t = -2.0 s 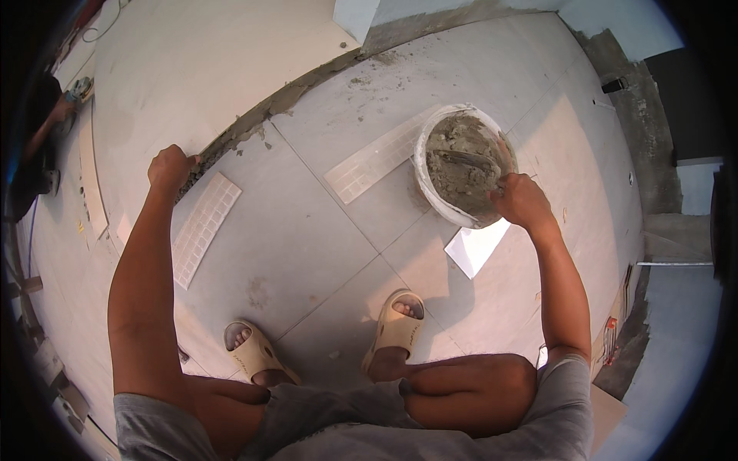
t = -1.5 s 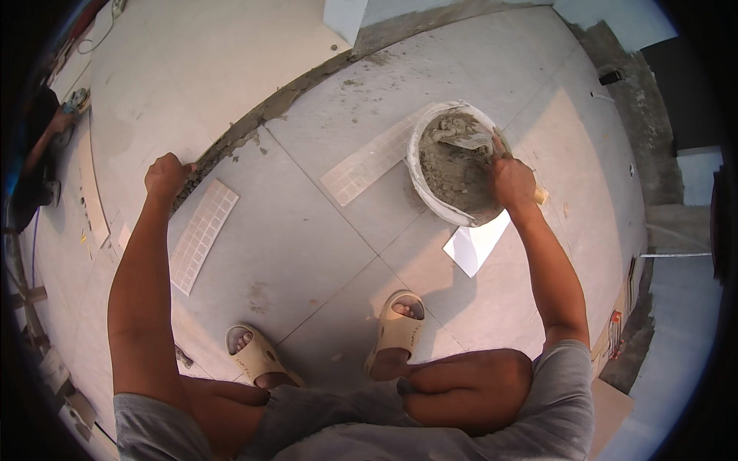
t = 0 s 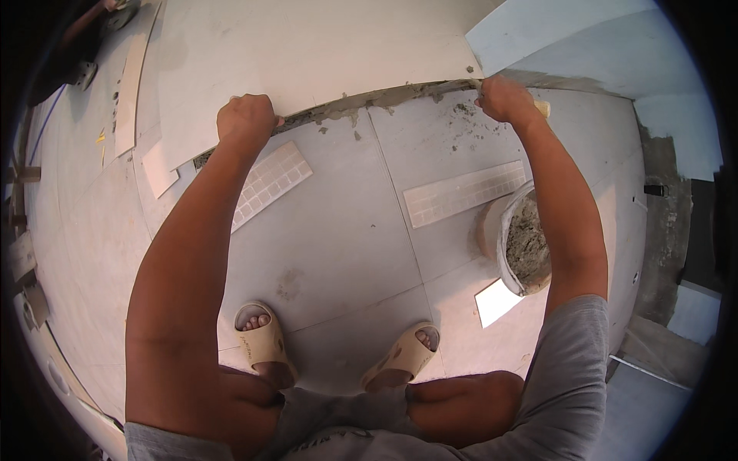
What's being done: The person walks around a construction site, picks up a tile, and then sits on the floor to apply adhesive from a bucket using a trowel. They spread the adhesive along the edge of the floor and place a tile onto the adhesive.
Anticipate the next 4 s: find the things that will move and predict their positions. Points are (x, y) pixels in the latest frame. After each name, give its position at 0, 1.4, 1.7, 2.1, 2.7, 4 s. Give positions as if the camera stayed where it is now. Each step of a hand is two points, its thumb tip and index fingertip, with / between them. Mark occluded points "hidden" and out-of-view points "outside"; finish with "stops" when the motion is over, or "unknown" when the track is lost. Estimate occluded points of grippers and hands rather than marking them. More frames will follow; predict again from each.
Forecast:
trowel with wooden handle: (479, 85) (552, 236) (554, 224) (555, 228) (526, 128) (584, 230)
left hand: (277, 121)/(258, 123) (264, 113)/(242, 111) (267, 114)/(245, 115) (266, 113)/(243, 114) (270, 117)/(248, 122) (271, 116)/(251, 118)
right hand: (482, 104)/(489, 95) (556, 257)/(557, 257) (552, 247)/(549, 249) (549, 249)/(556, 251) (531, 154)/(538, 153) (581, 261)/(586, 268)

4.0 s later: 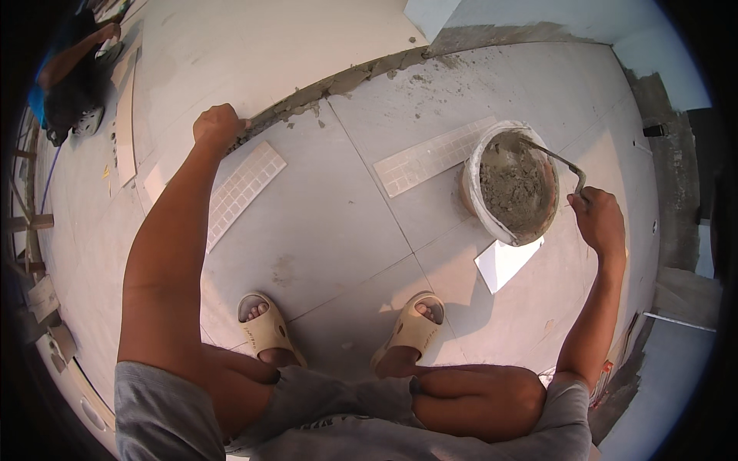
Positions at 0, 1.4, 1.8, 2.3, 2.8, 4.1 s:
trowel with wooden handle: (567, 165) (519, 182) (515, 179) (486, 116) (378, 76) (345, 132)
left hand: (246, 123)/(230, 128) (241, 122)/(220, 127) (242, 122)/(222, 126) (252, 123)/(236, 128) (260, 122)/(245, 127) (259, 122)/(243, 125)
right hand: (572, 198)/(581, 206) (530, 203)/(538, 201) (530, 200)/(536, 196) (489, 154)/(501, 145) (384, 90)/(385, 87) (343, 162)/(352, 152)

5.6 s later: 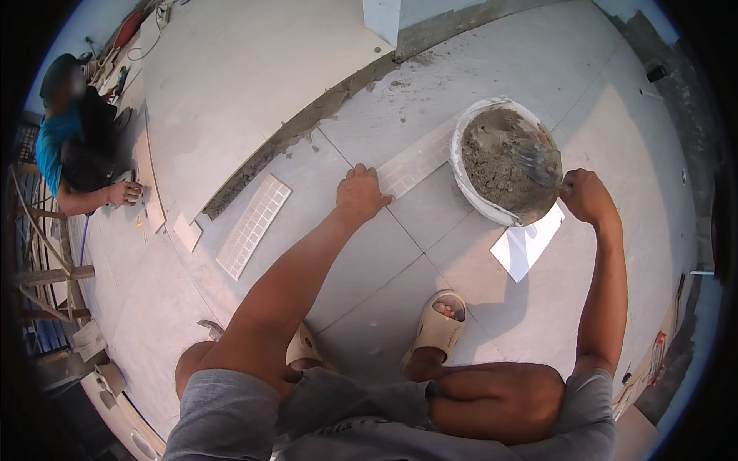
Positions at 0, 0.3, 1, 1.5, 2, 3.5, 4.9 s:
trowel with wooden handle: (549, 175) (544, 189) (545, 198) stops
long tile strip: (417, 160) (414, 158) (393, 158) (372, 138) (348, 123) (328, 100) (307, 115)
left hand: (388, 198)/(367, 172) (395, 202)/(374, 166) (351, 211)/(332, 183) (330, 202)/(313, 176) (306, 178)/(290, 168) (285, 156)/(263, 120) (296, 160)/(284, 145)
right hand: (565, 194)/(569, 190) (558, 207)/(560, 197) (394, 179)/(393, 189) (376, 145)/(371, 141) (356, 126)/(352, 130) (332, 100)/(346, 106) (317, 213)/(322, 210)

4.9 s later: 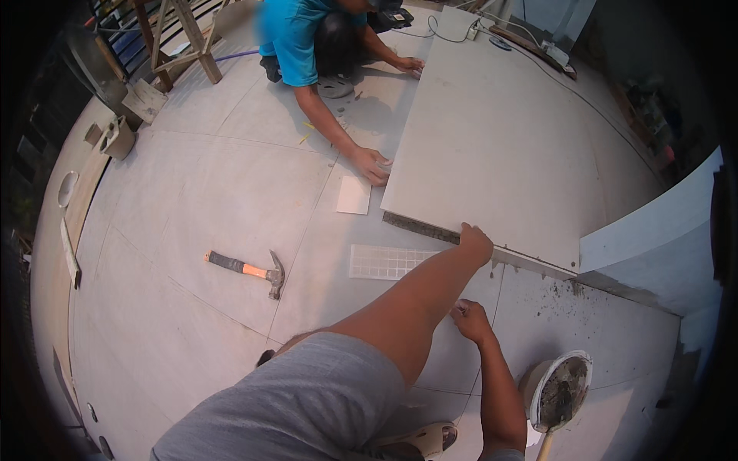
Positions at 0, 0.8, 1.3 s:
long tile strip: (521, 260) (498, 254) (507, 258)
left hand: (476, 265)/(477, 245) (511, 259)/(508, 249) (515, 268)/(513, 256)
right hand: (452, 310)/(453, 310) (494, 390)/(497, 390) (514, 384)/(512, 388)

